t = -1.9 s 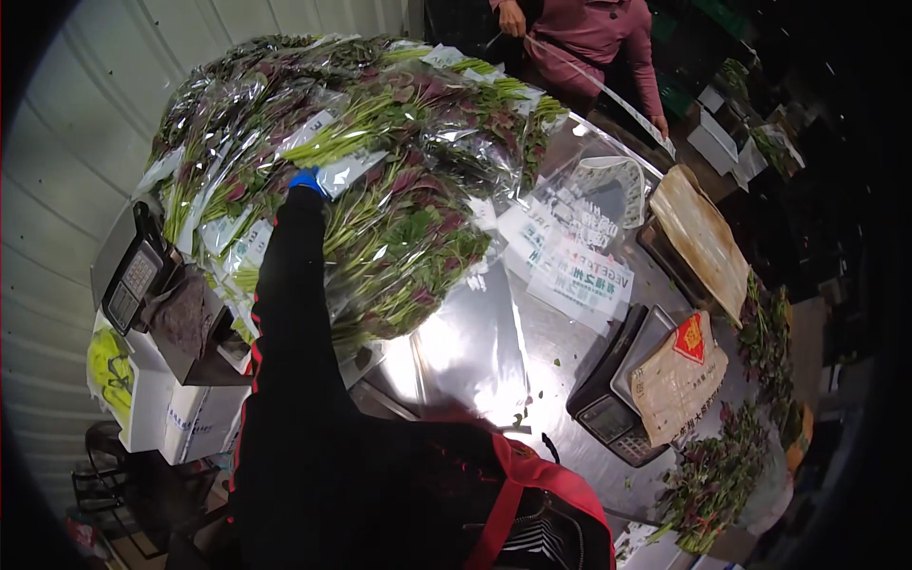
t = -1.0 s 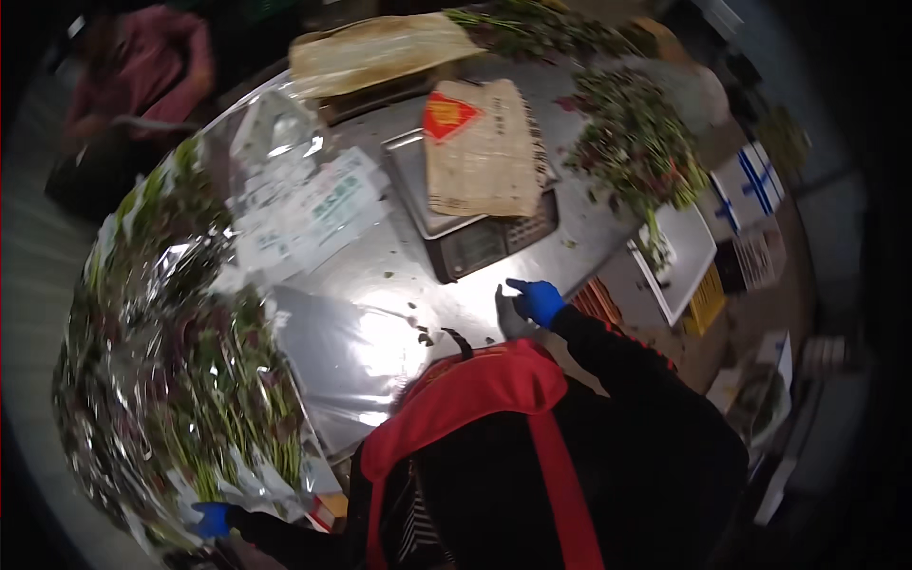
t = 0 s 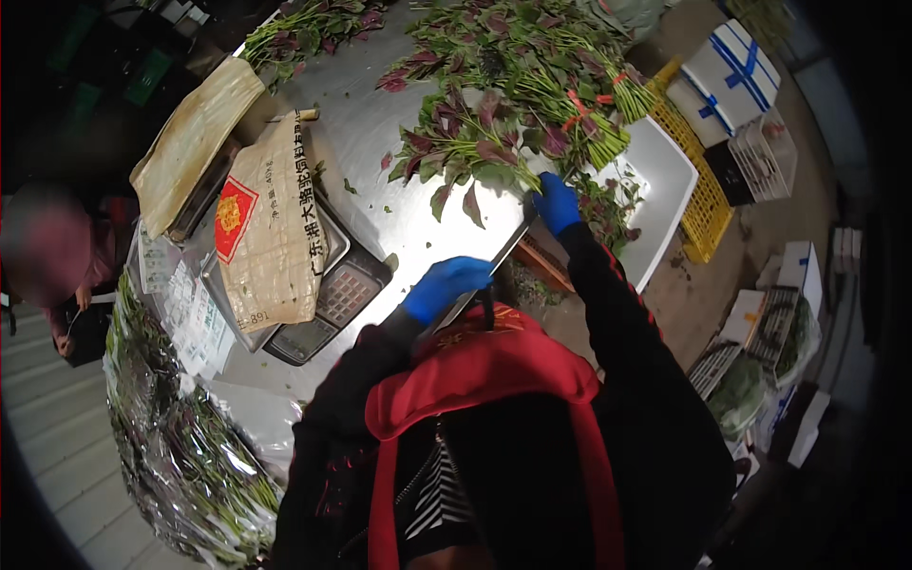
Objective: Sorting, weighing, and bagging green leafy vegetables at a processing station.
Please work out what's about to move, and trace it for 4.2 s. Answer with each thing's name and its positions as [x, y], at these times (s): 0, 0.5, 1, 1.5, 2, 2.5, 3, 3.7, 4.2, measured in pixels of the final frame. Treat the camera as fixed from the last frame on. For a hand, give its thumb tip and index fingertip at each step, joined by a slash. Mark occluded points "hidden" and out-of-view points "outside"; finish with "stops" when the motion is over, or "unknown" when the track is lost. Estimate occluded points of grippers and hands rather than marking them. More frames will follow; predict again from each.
small loose bunch of amaranth: [467, 150] [429, 184] [156, 195] [274, 209] [279, 226] [290, 211] stops
woven sack with red logo: [271, 228] [271, 228] [271, 228] [311, 227] [313, 238] stops
left hand: [482, 280]/[490, 270] [444, 183]/[453, 183] [169, 215]/[171, 213] [277, 223]/[274, 222] [279, 242]/[274, 230] [200, 348]/[203, 338] [253, 346]/[265, 322] [212, 317]/[201, 303] [542, 130]/[538, 118]
right hand: [528, 197]/[539, 180] [503, 257]/[495, 245] [478, 229]/[475, 223] [316, 184]/[335, 180] [317, 288]/[317, 300] [420, 227]/[414, 230] [368, 210]/[359, 210] [632, 119]/[642, 119] [615, 135]/[597, 132]

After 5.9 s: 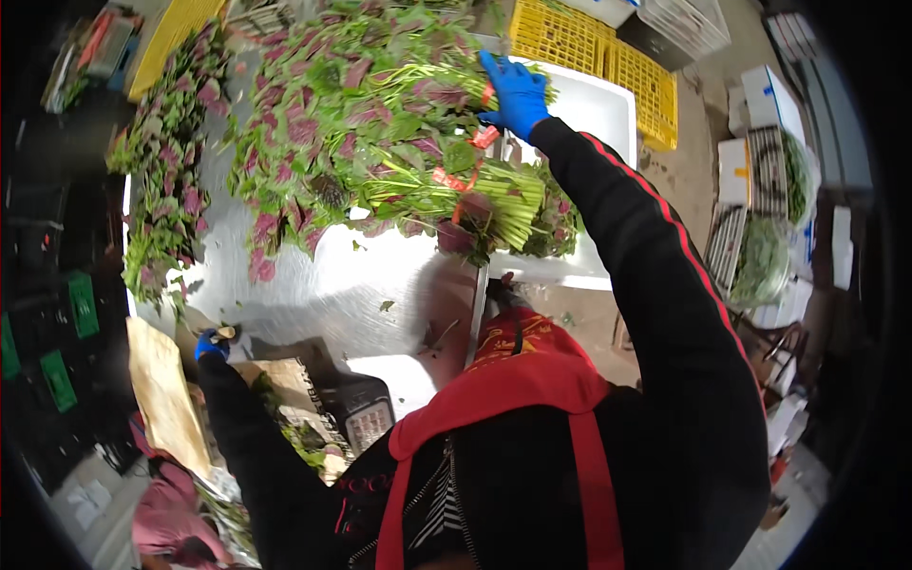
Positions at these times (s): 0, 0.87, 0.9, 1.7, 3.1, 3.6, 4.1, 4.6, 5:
wooden-handled knife: [208, 329] [593, 283] [595, 279] [587, 208] [578, 212] [574, 209] [565, 200] [559, 195] [561, 211]
large amaranth bundle: [428, 188] [428, 188] [428, 188] [441, 166] [453, 169] [451, 172] [462, 180] [456, 177] [456, 174]
large amaranth bundle with red tie: [449, 88] [468, 79] stops
left hand: [212, 325]/[217, 322] [514, 287]/[497, 241] [517, 284]/[500, 237] [484, 222]/[517, 149] [517, 203]/[541, 140] [517, 203]/[543, 142] [519, 195]/[541, 145] [518, 200]/[543, 151] [519, 206]/[540, 152]
right hand: [485, 113]/[485, 54] [507, 297]/[496, 260] [511, 294]/[500, 257] [522, 213]/[507, 200] [552, 215]/[549, 209] [547, 213]/[540, 207] [538, 217]/[534, 215] [528, 226]/[535, 218] [516, 234]/[524, 227]

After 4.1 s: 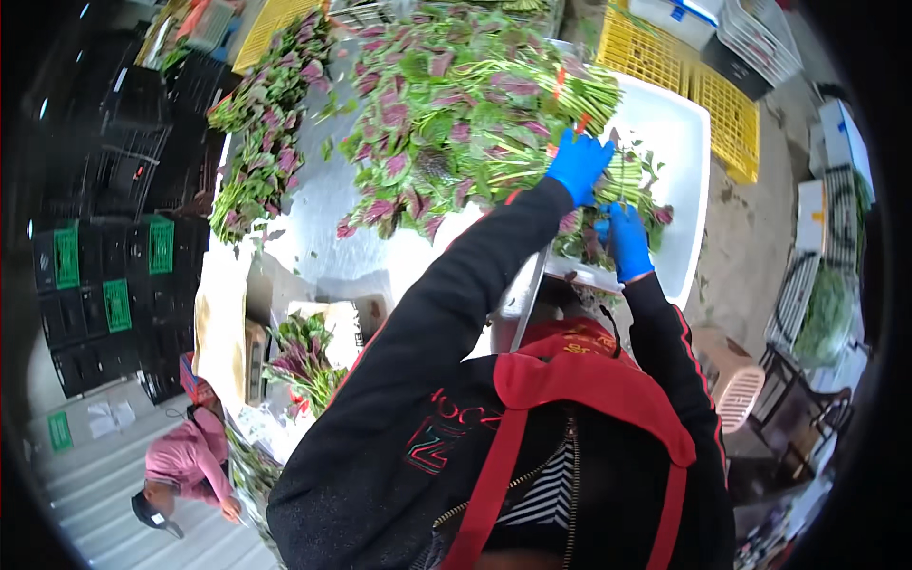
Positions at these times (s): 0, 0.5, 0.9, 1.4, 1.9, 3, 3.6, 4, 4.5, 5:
wooden-handled knife: [623, 192] [610, 186] [606, 204] [604, 185] [598, 227] [608, 209] [610, 205] [670, 248] [660, 274] [667, 253]
large amaranth bundle: [534, 171] [530, 167] [531, 164] [525, 151] [523, 148] [518, 145] [517, 149] [500, 164] [517, 202] [517, 202]
left hand: [587, 191]/[608, 144] [585, 196]/[609, 149] [585, 202]/[607, 151] [582, 195]/[602, 145] [581, 190]/[601, 144] [579, 194]/[598, 142] [579, 192]/[597, 143] [565, 221]/[589, 165] [555, 117]/[585, 61] [569, 95]/[591, 58]
right hand: [601, 213]/[598, 212] [592, 222]/[599, 215] [581, 229]/[589, 225] [593, 215]/[590, 216] [606, 230]/[591, 223] [611, 202]/[591, 198] [620, 202]/[597, 200] [675, 249]/[660, 238] [670, 273]/[646, 274] [677, 252]/[657, 248]

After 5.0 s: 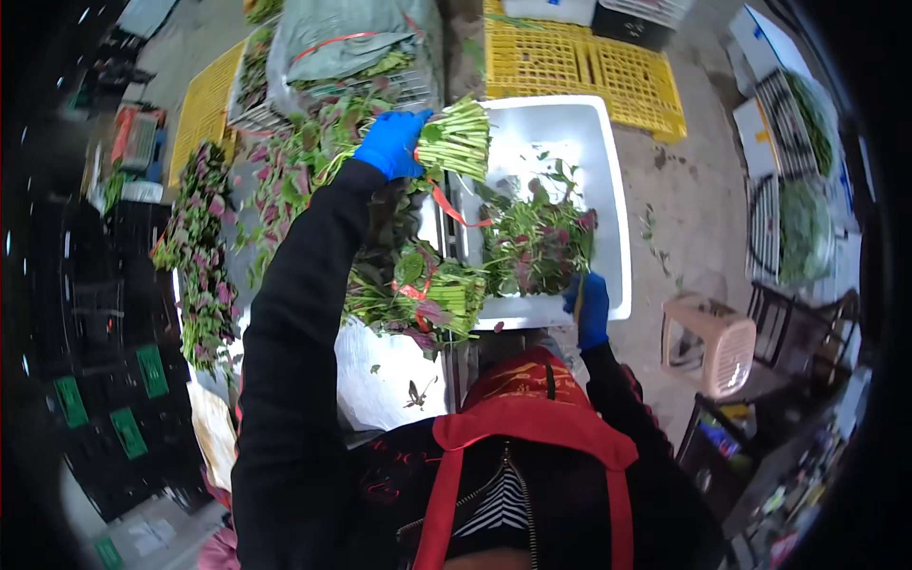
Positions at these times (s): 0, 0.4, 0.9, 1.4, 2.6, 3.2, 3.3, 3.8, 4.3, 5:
wooden-handled knife: [583, 278] [535, 205] [508, 167] [510, 196] [499, 212] [505, 201] [507, 198] [513, 197] [525, 170] [515, 180]
large amaranth bundle with red tie: [385, 150] [415, 158] [418, 160] [415, 165] [416, 156] [412, 159] stops
left hand: [426, 168]/[436, 117] [457, 184]/[467, 118] [463, 185]/[473, 130] stops
right hand: [592, 274]/[572, 276] [533, 208]/[514, 212] [494, 176]/[482, 190] [488, 197]/[475, 217] [485, 212]/[466, 206] [487, 205]/[472, 199] [488, 203]/[474, 198] [492, 200]/[480, 189] [511, 186]/[492, 182] [500, 180]/[495, 188]

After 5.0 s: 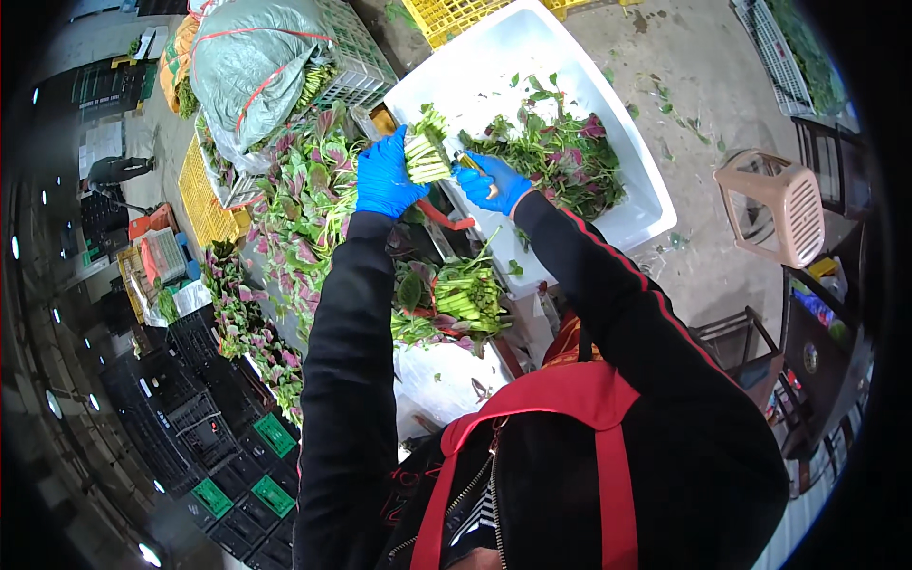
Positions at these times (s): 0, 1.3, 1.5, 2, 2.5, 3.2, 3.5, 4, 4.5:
wooden-handled knife: [463, 157] [361, 377] [400, 422] [392, 448] stops
large amaranth bundle with red tie: [363, 185] [361, 223] stops
left hand: [427, 180]/[404, 126] [484, 368]/[462, 353] [501, 407]/[493, 394] [469, 420]/[464, 412] [448, 330]/[441, 326] [450, 310]/[446, 314] [450, 320]/[448, 321] [471, 326]/[463, 324] [474, 328]/[469, 323]
right hand: [464, 149]/[463, 160] [439, 315]/[399, 302] [433, 378]/[409, 380] [404, 367]/[383, 359] [546, 225]/[528, 217] [457, 292]/[440, 291] [451, 295]/[436, 289] [407, 289]/[410, 276] [415, 298]/[417, 290]

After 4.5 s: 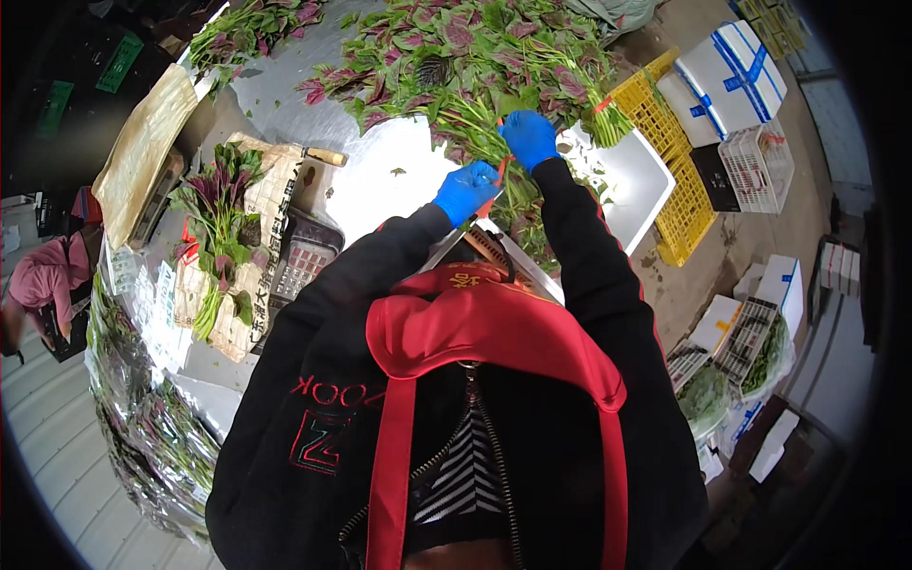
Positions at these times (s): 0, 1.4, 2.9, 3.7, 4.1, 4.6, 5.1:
large amaranth bundle: [475, 120] [475, 120] [475, 120] [475, 120] [475, 120] [485, 138] [475, 126]
red plastic tie: [503, 160] [514, 143] [503, 160] [676, 203] [725, 263] hidden hidden
left hand: [494, 189]/[493, 183] [509, 169]/[502, 162] [500, 166]/[501, 161] [391, 187]/[400, 181] [431, 187]/[443, 184] [468, 165]/[480, 173] [478, 143]/[496, 161]
right hand: [506, 130]/[513, 130] [529, 144]/[527, 144] [511, 149]/[505, 139] [735, 225]/[729, 223] [731, 182]/[732, 171] [501, 174]/[529, 152] [514, 139]/[517, 132]

